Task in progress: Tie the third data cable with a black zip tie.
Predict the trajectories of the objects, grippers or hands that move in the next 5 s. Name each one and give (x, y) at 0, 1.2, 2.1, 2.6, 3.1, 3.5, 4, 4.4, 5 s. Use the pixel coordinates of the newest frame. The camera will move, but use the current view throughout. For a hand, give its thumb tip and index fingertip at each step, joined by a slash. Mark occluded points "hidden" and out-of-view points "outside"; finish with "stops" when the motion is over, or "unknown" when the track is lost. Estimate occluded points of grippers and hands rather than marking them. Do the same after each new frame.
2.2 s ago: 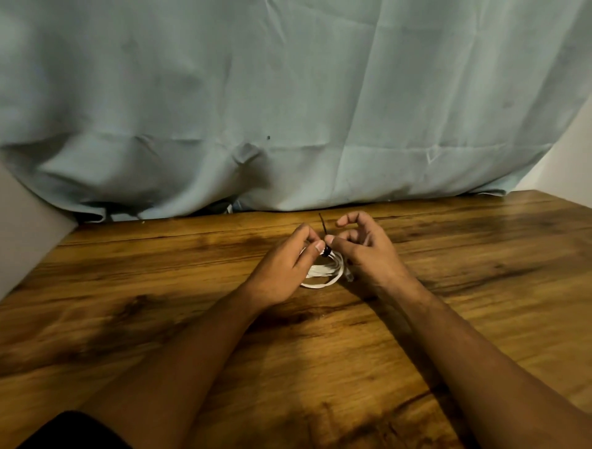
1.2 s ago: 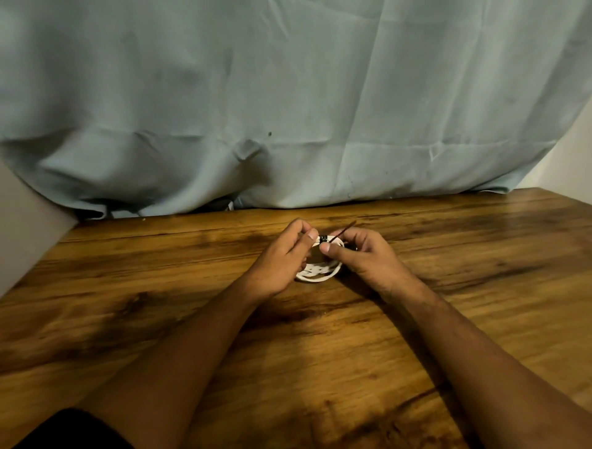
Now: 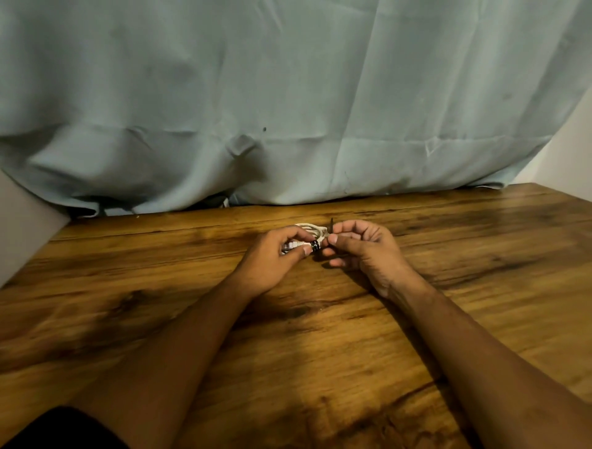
black zip tie: (317, 244) (320, 253) (320, 256) (316, 259) (318, 256) (318, 252) stops
left hand: (307, 248)/(314, 239) (313, 252)/(320, 244) (310, 255)/(320, 247) (307, 253)/(316, 251) (306, 251)/(315, 247) stops
right hand: (331, 240)/(329, 232) (339, 252)/(332, 250) (334, 253)/(324, 252) (327, 257)/(314, 252) (330, 253)/(322, 249) (332, 251)/(327, 245) (327, 251)/(321, 249) (333, 252)/(327, 245) (319, 253)/(318, 242)

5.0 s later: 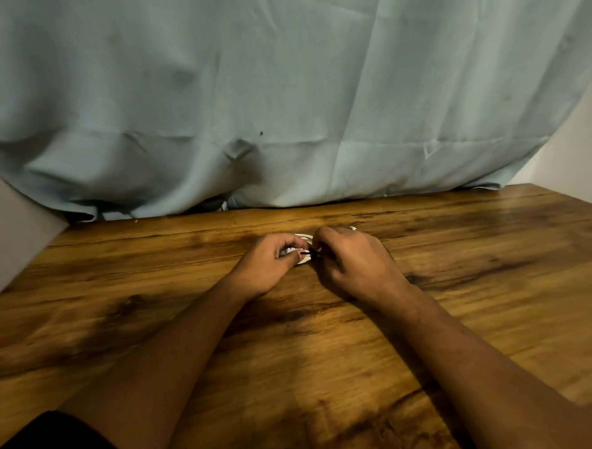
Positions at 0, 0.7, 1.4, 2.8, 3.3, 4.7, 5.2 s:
coiled white data cable: (300, 248) (297, 249) (298, 252) (304, 251) (311, 250) (310, 247) (319, 236)
black zip tie: (312, 253) (306, 256) hidden (312, 246) (321, 236) (310, 230) (322, 216)
left hand: (300, 254)/(313, 247) (302, 257)/(318, 252) (307, 257)/(316, 257) (318, 256)/(316, 245) (317, 251)/(317, 243) (295, 230)/(303, 234) (303, 235)/(305, 219)
right hand: (317, 255)/(315, 245) (308, 257)/(305, 248) (308, 254)/(315, 247) (315, 253)/(317, 249) (321, 244)/(324, 244) (327, 247)/(319, 238) (344, 229)/(332, 218)

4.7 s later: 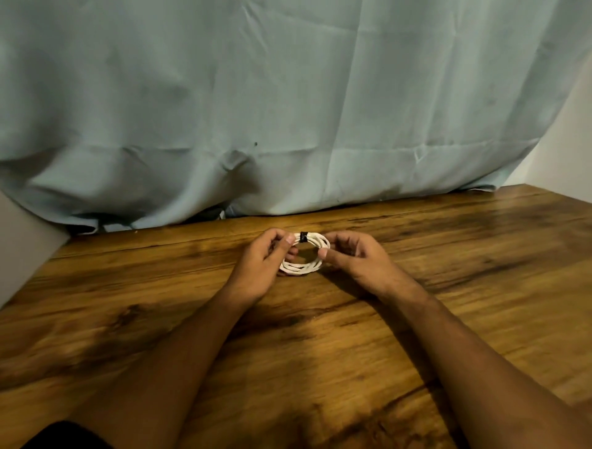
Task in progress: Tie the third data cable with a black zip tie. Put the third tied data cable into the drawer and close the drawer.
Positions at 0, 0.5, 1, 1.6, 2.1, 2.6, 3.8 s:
coiled white data cable: (304, 254) (312, 242) (342, 283) outside outside outside outside
black zip tie: (303, 237) (314, 223) (348, 260) outside outside outside outside
left hand: (290, 237)/(297, 240) (297, 242)/(299, 226) (327, 279)/(326, 262) outside outside outside unknown
right hand: (321, 253)/(314, 244) (337, 235)/(325, 224) (364, 275)/(357, 269) outside outside outside unknown

